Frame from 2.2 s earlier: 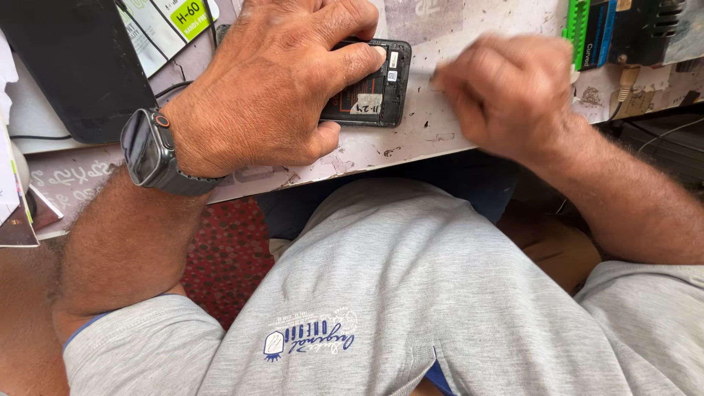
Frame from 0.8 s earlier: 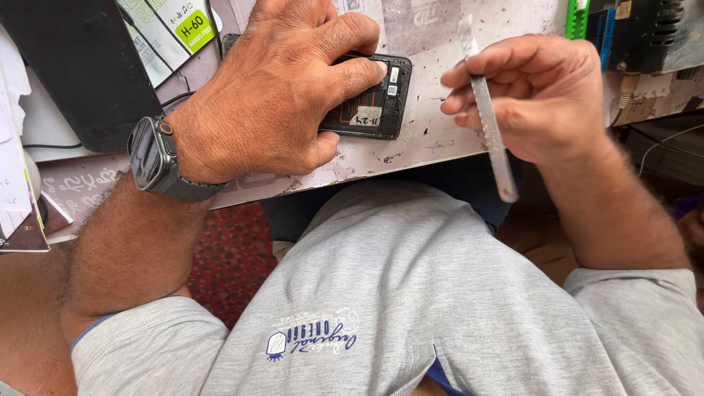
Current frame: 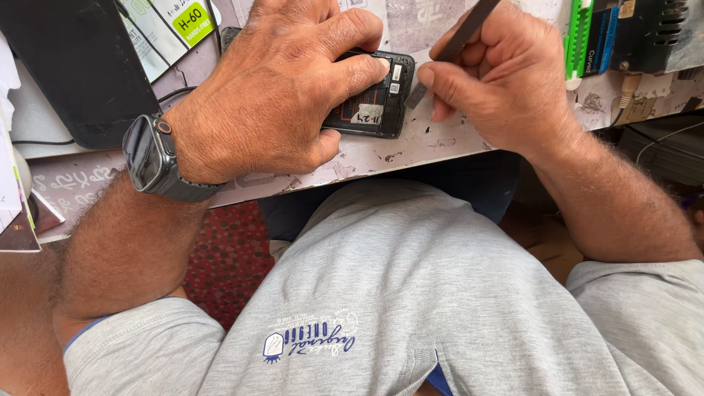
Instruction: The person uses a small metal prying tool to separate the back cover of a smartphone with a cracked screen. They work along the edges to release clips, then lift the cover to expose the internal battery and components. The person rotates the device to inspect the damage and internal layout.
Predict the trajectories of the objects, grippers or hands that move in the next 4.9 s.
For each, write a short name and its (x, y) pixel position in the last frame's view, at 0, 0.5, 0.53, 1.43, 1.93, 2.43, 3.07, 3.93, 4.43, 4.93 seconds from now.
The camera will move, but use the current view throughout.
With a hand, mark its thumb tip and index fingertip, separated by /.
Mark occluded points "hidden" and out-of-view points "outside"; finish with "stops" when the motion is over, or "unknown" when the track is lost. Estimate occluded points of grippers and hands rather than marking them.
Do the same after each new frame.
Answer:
smartphone with cracked screen: (320, 85) (320, 84) (320, 84) (319, 86) (319, 87) (324, 88) (321, 86) (352, 113) (284, 98) (208, 80)
flat metal prying tool: (456, 42) (474, 22) (476, 22) outside (483, 14) (503, 14) (494, 40) hidden hidden hidden
left hand: (335, 127)/(379, 75) (334, 128)/(380, 75) (332, 130)/(378, 75) (334, 131)/(382, 74) (330, 132)/(380, 77) (333, 131)/(385, 88) (352, 174)/(353, 154) outside (324, 180)/(294, 142) (70, 21)/(170, 26)
right hand: (431, 56)/(445, 56) (436, 46)/(456, 40) (440, 40)/(460, 35) (442, 25)/(457, 28) (436, 26)/(455, 31) (451, 37)/(468, 29) (447, 45)/(456, 40) (360, 108)/(382, 79) (364, 84)/(380, 71) (390, 61)/outside

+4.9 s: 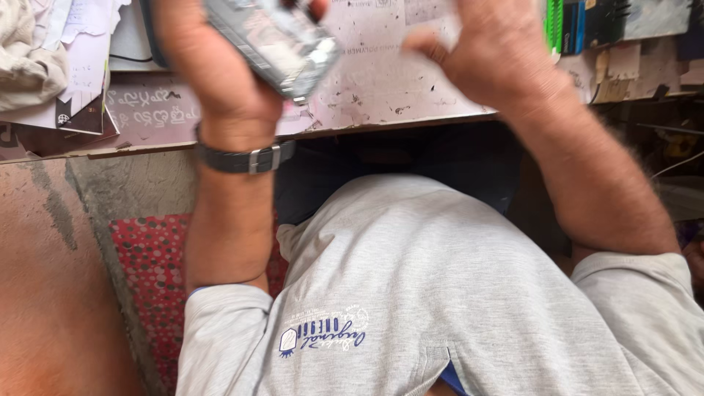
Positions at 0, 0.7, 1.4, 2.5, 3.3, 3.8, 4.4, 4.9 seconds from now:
smartphone with cracked screen: (262, 27) (191, 32) (227, 20) (358, 11) (384, 23) (378, 23) (410, 16) (396, 21)
left hand: outside outside outside outside (377, 22)/outside (369, 22)/outside outside outside
right hand: (404, 60)/outside (353, 123)/(360, 29) (343, 86)/outside (396, 19)/(385, 18) (418, 39)/(405, 45) (401, 74)/(400, 46) (425, 51)/(411, 27) (420, 64)/(406, 51)

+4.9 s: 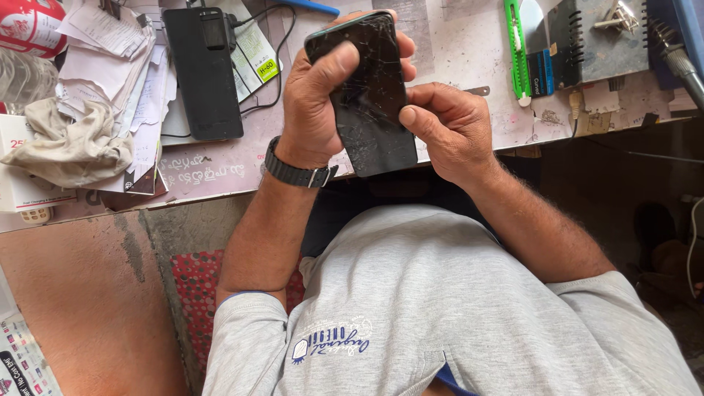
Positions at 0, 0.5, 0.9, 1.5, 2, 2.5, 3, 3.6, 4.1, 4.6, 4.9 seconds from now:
smartphone with cracked screen: (364, 93) (362, 102) (358, 106) (355, 108) (363, 105) (371, 102) (375, 100) (384, 97) (385, 98) (463, 182) (515, 215)
left hand: (339, 53)/(382, 29) (339, 65)/(379, 31) (334, 68)/(379, 33) (334, 68)/(376, 40) (346, 67)/(385, 45) (353, 65)/(394, 42) (357, 61)/(396, 44) (370, 53)/(403, 35) (373, 57)/(404, 51) (470, 145)/(494, 138) (542, 184)/(557, 192)
right hand: (409, 114)/(396, 104) (408, 104)/(393, 106) (401, 111)/(389, 118) (394, 117)/(383, 119) (404, 112)/(396, 119) (414, 108)/(404, 110) (419, 105)/(405, 104) (430, 98)/(415, 100) (429, 99)/(413, 104) (509, 193)/(494, 194) (550, 232)/(533, 219)

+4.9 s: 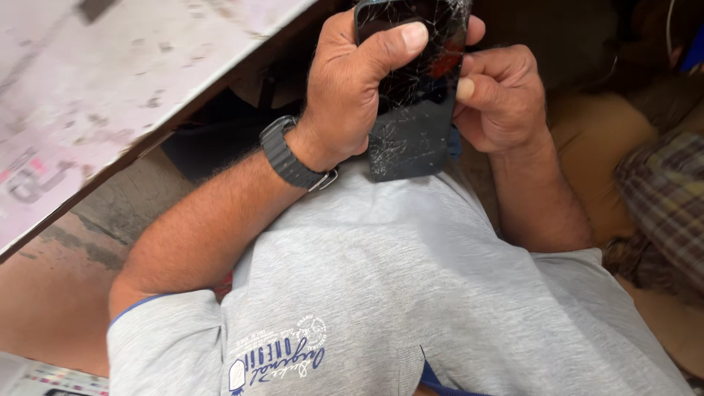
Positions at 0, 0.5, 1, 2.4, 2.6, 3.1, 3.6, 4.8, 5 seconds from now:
smartphone with cracked screen: (411, 86) (430, 96) (436, 100) (378, 56) (357, 50) (290, 46) (241, 46) outside outside
left hand: (414, 33)/(448, 32) (451, 44)/(468, 18) (406, 23)/(483, 18) outside outside outside outside (80, 2)/outside outside
right hand: (470, 83)/(446, 73) (476, 100)/(460, 88) (477, 102)/(462, 88) (444, 109)/(391, 97) (424, 115)/(372, 87) (377, 61)/(296, 91) (322, 49)/(254, 92) (260, 62)/(196, 28) (257, 65)/(196, 16)

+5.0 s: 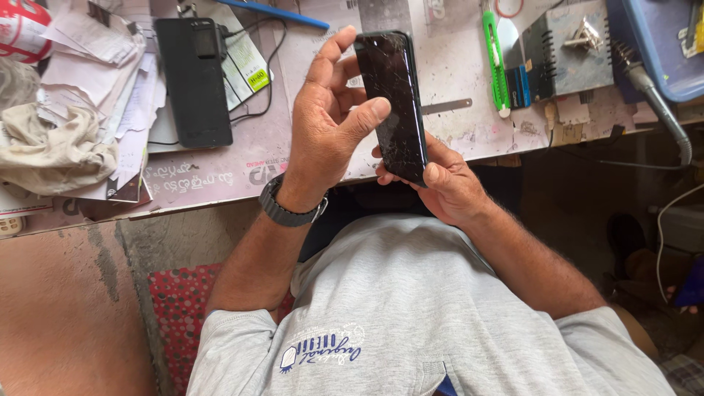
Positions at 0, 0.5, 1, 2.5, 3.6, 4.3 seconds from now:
smartphone with cracked screen: (393, 108) (395, 108) (385, 114) (402, 112) (399, 112) (401, 124)
left hand: (380, 105)/(349, 32) (388, 103)/(357, 27) (384, 110)/(348, 47) (369, 106)/(355, 58) (366, 103)/(357, 62) (362, 96)/(357, 75)
right hand: (432, 170)/(393, 135) (429, 171)/(395, 129) (420, 179)/(392, 133) (448, 140)/(385, 143) stops

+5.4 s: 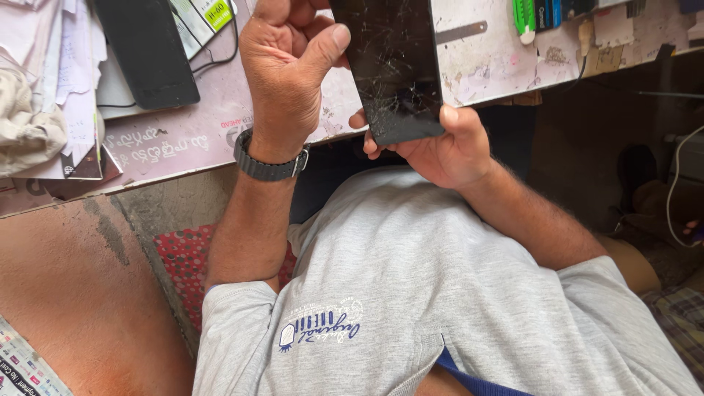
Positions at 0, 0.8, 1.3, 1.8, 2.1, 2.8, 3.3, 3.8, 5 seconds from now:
smartphone with cracked screen: (393, 61) (379, 58) (378, 59) (377, 62) (374, 64) (383, 61) (379, 57) (363, 89) (370, 80)
left hand: (342, 29)/outside (377, 69)/outside (384, 73)/outside (382, 77)/outside (390, 86)/outside (392, 89)/outside (373, 57)/outside (349, 61)/(357, 14) (364, 64)/(363, 18)
right hand: (446, 106)/(375, 102) (412, 151)/(383, 85) (407, 155)/(385, 84) (404, 153)/(386, 81) (401, 158)/(386, 85) (412, 150)/(393, 86) (433, 116)/(372, 91) (415, 84)/(396, 81) (412, 97)/(405, 85)

